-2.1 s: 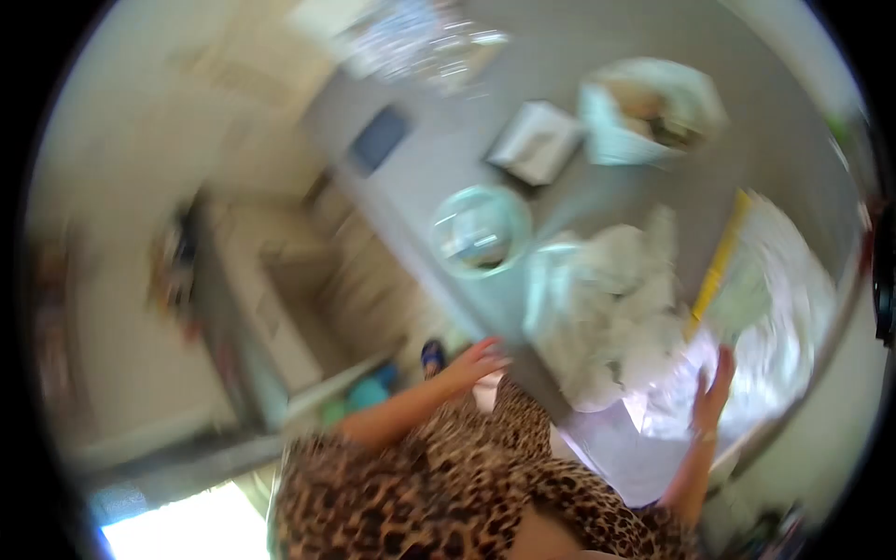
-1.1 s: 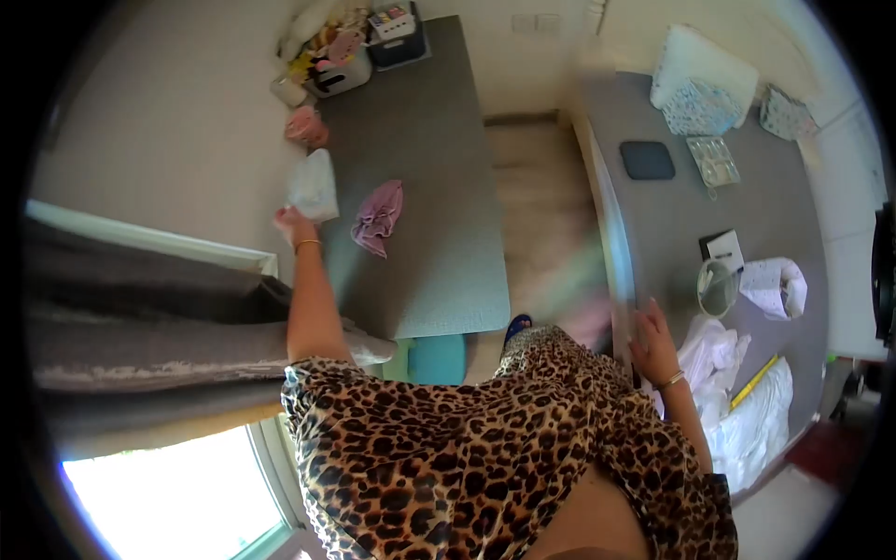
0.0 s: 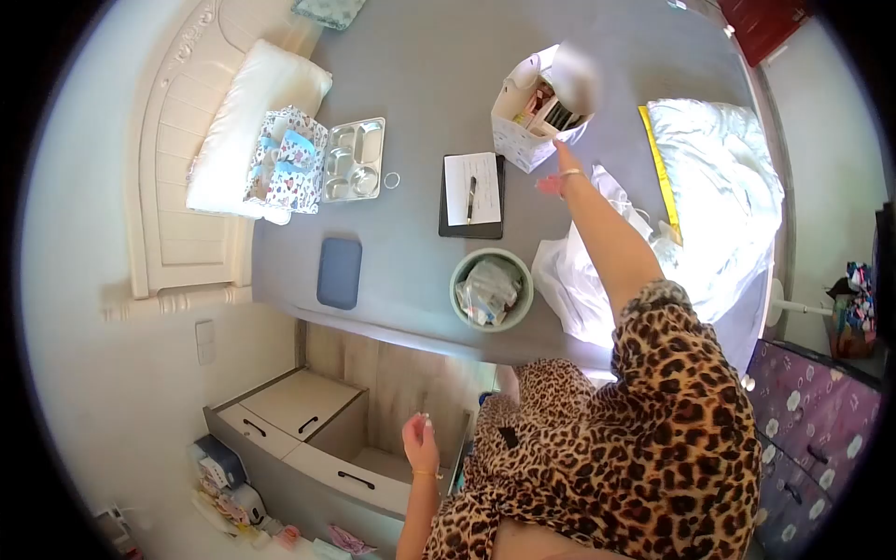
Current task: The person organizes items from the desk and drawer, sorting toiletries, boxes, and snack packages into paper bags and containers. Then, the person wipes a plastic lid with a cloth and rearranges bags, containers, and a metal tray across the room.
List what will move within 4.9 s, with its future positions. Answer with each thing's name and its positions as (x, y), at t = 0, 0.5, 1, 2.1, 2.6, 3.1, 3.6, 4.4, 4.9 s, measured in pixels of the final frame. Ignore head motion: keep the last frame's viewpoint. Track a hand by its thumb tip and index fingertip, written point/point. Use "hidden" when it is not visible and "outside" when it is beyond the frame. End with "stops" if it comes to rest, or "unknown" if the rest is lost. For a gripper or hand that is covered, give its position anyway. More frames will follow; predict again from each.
white patterned paper bag: (539, 108) (547, 99) (459, 118) (367, 274) (372, 285) stops
open white carton: hidden hidden (419, 81) (419, 81) (335, 270) (359, 321) (443, 286) (413, 190) (411, 194)
dark red snack box: hidden hidden (356, 247) (356, 247) (356, 247) (356, 247) (361, 248) (334, 265) (422, 290)
left hand: (426, 425)/(421, 418) (419, 400)/(417, 394) (327, 287)/(330, 279) (362, 291)/(340, 261) (354, 302)/(350, 301) (326, 272)/(327, 265) (378, 251)/(378, 249) (298, 258)/(303, 254) (390, 309)/(394, 286)
right hand: (551, 139)/(555, 163) (550, 113)/(552, 114) (446, 157)/(439, 149) (370, 279)/(377, 286) (376, 297)/(379, 295) (372, 327)/(369, 296) (432, 304)/(451, 290) (400, 208)/(425, 193) (425, 296)/(442, 265)

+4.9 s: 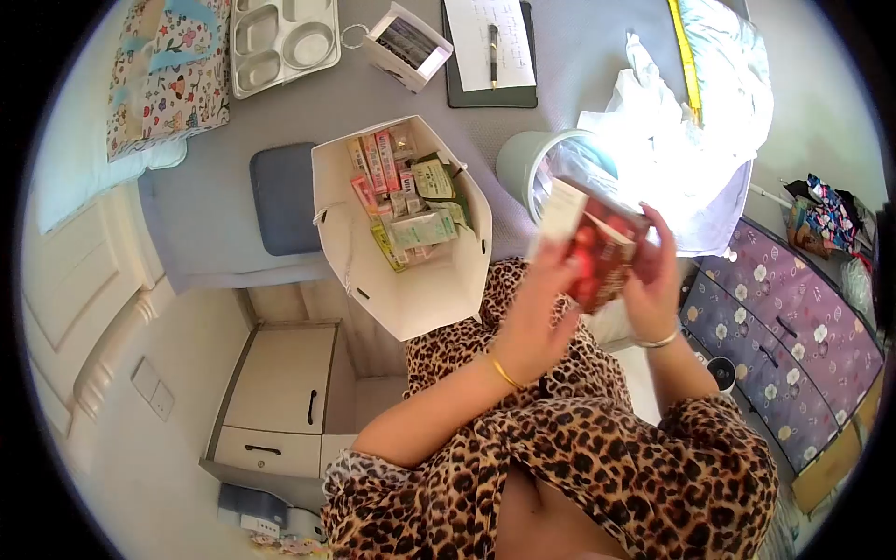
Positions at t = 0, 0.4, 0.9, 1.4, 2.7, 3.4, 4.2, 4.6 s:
white patterned paper bag: (403, 224) (403, 224) (403, 224) (403, 224) (403, 224) (403, 224) (403, 224) (410, 200)
dark red snack box: (595, 249) (627, 218) (605, 208) stops
green candy pouch: (435, 182) (435, 182) (435, 182) (431, 185) (284, 211) (292, 199) stops
small pale green box: (421, 228) (421, 228) (421, 228) (421, 228) (421, 228) (397, 241) (449, 182) (464, 169)
left hand: (567, 306)/(578, 264) (549, 298)/(561, 281) (432, 229)/(412, 205) (463, 217)/(438, 211) (287, 243)/(264, 227) (380, 279)/(357, 252) (423, 195)/(374, 201) (400, 161)/(369, 155)
right hand: (617, 264)/(646, 208) (651, 219)/(661, 200) (606, 202)/(639, 169) (576, 243)/(576, 225) (410, 252)/(407, 223) (418, 240)/(430, 229) (472, 204)/(490, 187) (478, 200)/(489, 183)

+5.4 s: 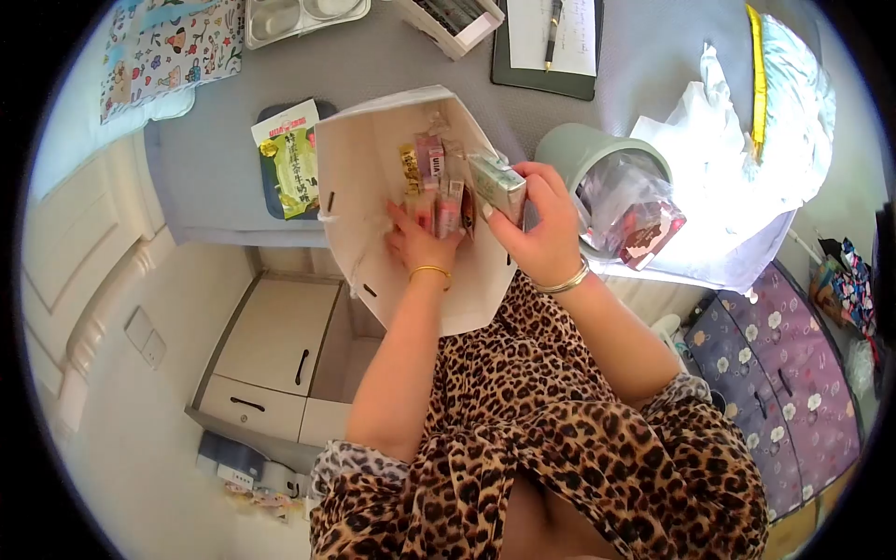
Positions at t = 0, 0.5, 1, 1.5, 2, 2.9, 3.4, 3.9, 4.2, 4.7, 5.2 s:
white patterned paper bag: (423, 207) (421, 210) (415, 223) (411, 226) (409, 225) (407, 232) (405, 230) (405, 234) (403, 238) (408, 234) (407, 251)
small pale green box: (497, 188) (500, 189) (494, 189) (486, 192) (486, 191) (477, 196) (482, 195) (483, 194) (483, 198) (485, 194) (446, 275)
bunch of pink snack sticks: (438, 207) (433, 209) (408, 240) (408, 240) (408, 240) (408, 240) (408, 240) (408, 240) (419, 242) (404, 249) (409, 250)
small purple packet: (428, 154) (428, 154) (428, 154) hidden hidden (415, 173) (409, 170) (396, 207) hidden hidden hidden
yellow snack packet: (410, 167) (410, 167) (410, 167) (410, 167) hidden hidden hidden (418, 231) hidden hidden hidden
left hand: (454, 224)/(389, 196) (458, 211)/(415, 191) (430, 198)/(402, 179) (437, 172)/(430, 148) (408, 129)/(391, 115) (413, 192)/(389, 185) (412, 177)/(395, 165) (396, 214)/(380, 176) (426, 244)/(407, 208) (456, 215)/(441, 190) (397, 262)/(401, 233)
right hand: (504, 209)/(517, 187) (493, 209)/(506, 190) (485, 213)/(496, 194) (471, 219)/(482, 200) (477, 213)/(488, 196) (474, 218)/(485, 198) (472, 218)/(481, 197) (473, 218)/(482, 197) (470, 225)/(477, 202) (470, 227)/(481, 205) (434, 336)/(471, 326)

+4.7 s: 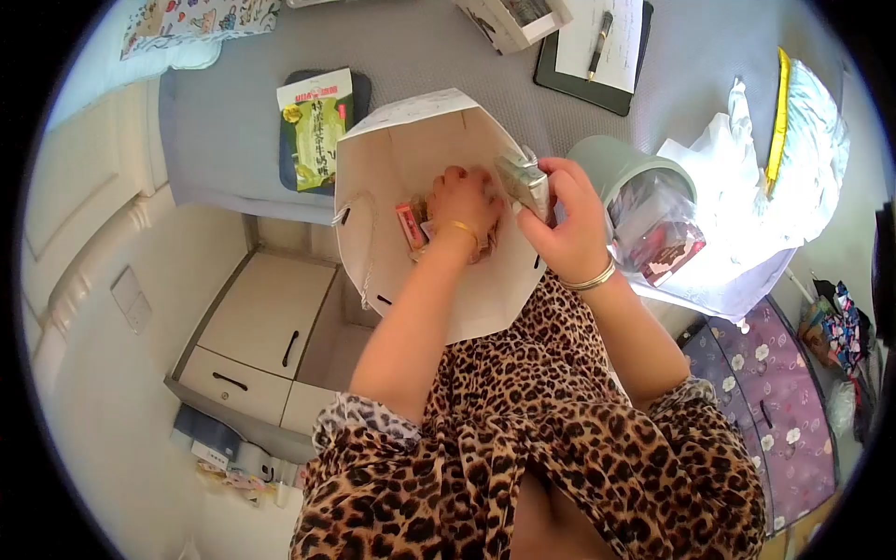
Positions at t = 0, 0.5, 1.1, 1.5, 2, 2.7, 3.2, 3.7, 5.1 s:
white patterned paper bag: (441, 213) (436, 231) (436, 231) (436, 231) (436, 231) (436, 231) (353, 270) (143, 205) (129, 170)
open white carton: (514, 21) (514, 21) (514, 21) outside (338, 413) (198, 103) stops
green candy pouch: (316, 127) (316, 127) (325, 134) (267, 187) (461, 241) (179, 160) stops
small pale green box: (522, 183) (472, 261) (474, 244) (474, 244) (474, 244) (474, 244) hidden hidden hidden
left hand: (492, 200)/(478, 173) (432, 239)/(438, 209) (321, 152)/(281, 166) (225, 237)/(205, 227) (432, 324)/(391, 283) (328, 343)/(292, 326) (260, 366)/(263, 364) (97, 238)/(100, 240) (135, 203)/(131, 181)
right hand: (529, 209)/(542, 187) (475, 320)/(513, 313) (511, 56)/(574, 35) (531, 2)/(532, 12) (475, 430)/(477, 375) (460, 296)/(499, 264) (352, 376)/(367, 356) (112, 243)/(128, 246) unknown

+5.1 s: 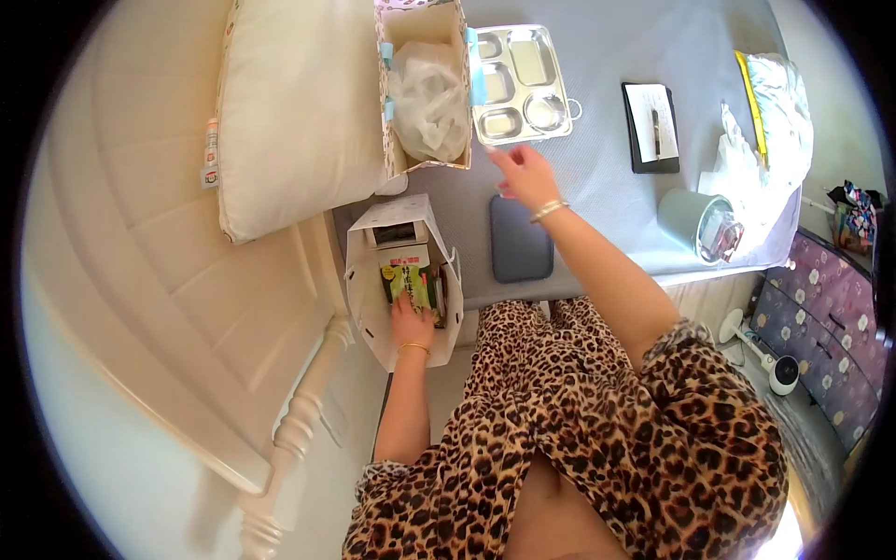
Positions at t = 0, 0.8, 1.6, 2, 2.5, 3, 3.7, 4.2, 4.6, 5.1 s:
white patterned paper bag: (403, 280) (378, 274) (362, 248) (373, 271) (385, 294) (470, 449) (527, 532) (528, 513) (530, 484) (530, 484)
floral bag with blue handles: (426, 87) (483, 184) (445, 248) (454, 262) (481, 280) (553, 407) (545, 516) (554, 493) (574, 487) (574, 487)
blue-gray plastic lid: (519, 239) (519, 239) (519, 239) (520, 227) (591, 249) (617, 210) (546, 459) (486, 458) (450, 453) (457, 452)
left hand: (427, 307)/(405, 290) (391, 298)/(386, 288) (435, 276)/(420, 276) (452, 291)/(439, 295) (435, 339)/(435, 337) (542, 503)/(539, 497) (562, 550)/(562, 549) (555, 532)/(549, 532) (551, 550)/(539, 555) (466, 502)/(471, 494)
right hand: (491, 150)/(504, 167) (545, 270)/(539, 246) (511, 303)/(521, 296) (552, 216)/(558, 226) (615, 260)/(614, 272) (638, 223)/(633, 211) (572, 497)/(568, 486) (500, 499)/(498, 489) (455, 495)/(451, 485) (454, 496)/(449, 479)

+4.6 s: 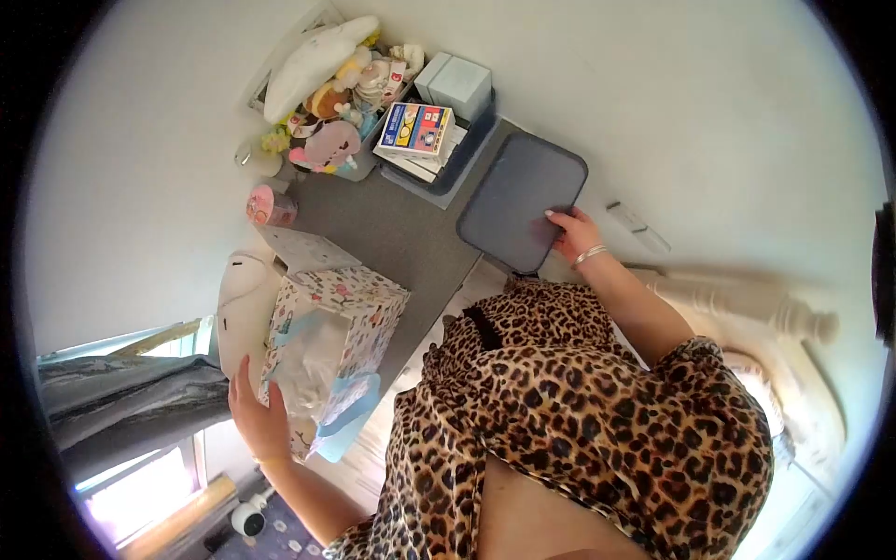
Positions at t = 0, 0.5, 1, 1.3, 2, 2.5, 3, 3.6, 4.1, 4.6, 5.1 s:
blue-gray plastic lid: (522, 202) (516, 200) (404, 386) (385, 521) (351, 513) (315, 489) (308, 467) (330, 461) (330, 446) (332, 445) (334, 457)
pink cloth: hidden hidden hidden hidden hidden (316, 349) (352, 400) (357, 386) (369, 379) (354, 362) (358, 369)
left hand: (272, 382)/(247, 353) (435, 191)/(412, 196) (377, 468)/(379, 409) outside/(384, 550) (367, 541)/(352, 526) (327, 509)/(313, 487) (321, 483)/(307, 463) (336, 473)/(325, 453) (336, 449)/(320, 447) (335, 447)/(319, 444) (340, 481)/(339, 477)
right hand: (549, 211)/(550, 206) (541, 205)/(540, 200) (465, 353)/(442, 334) (383, 503)/(385, 498) (306, 381)/(304, 368) (273, 446)/(268, 441) (304, 466)/(299, 466) (317, 456)/(310, 453) (326, 445)/(320, 444) (314, 431)/(310, 431) (323, 441)/(315, 438)

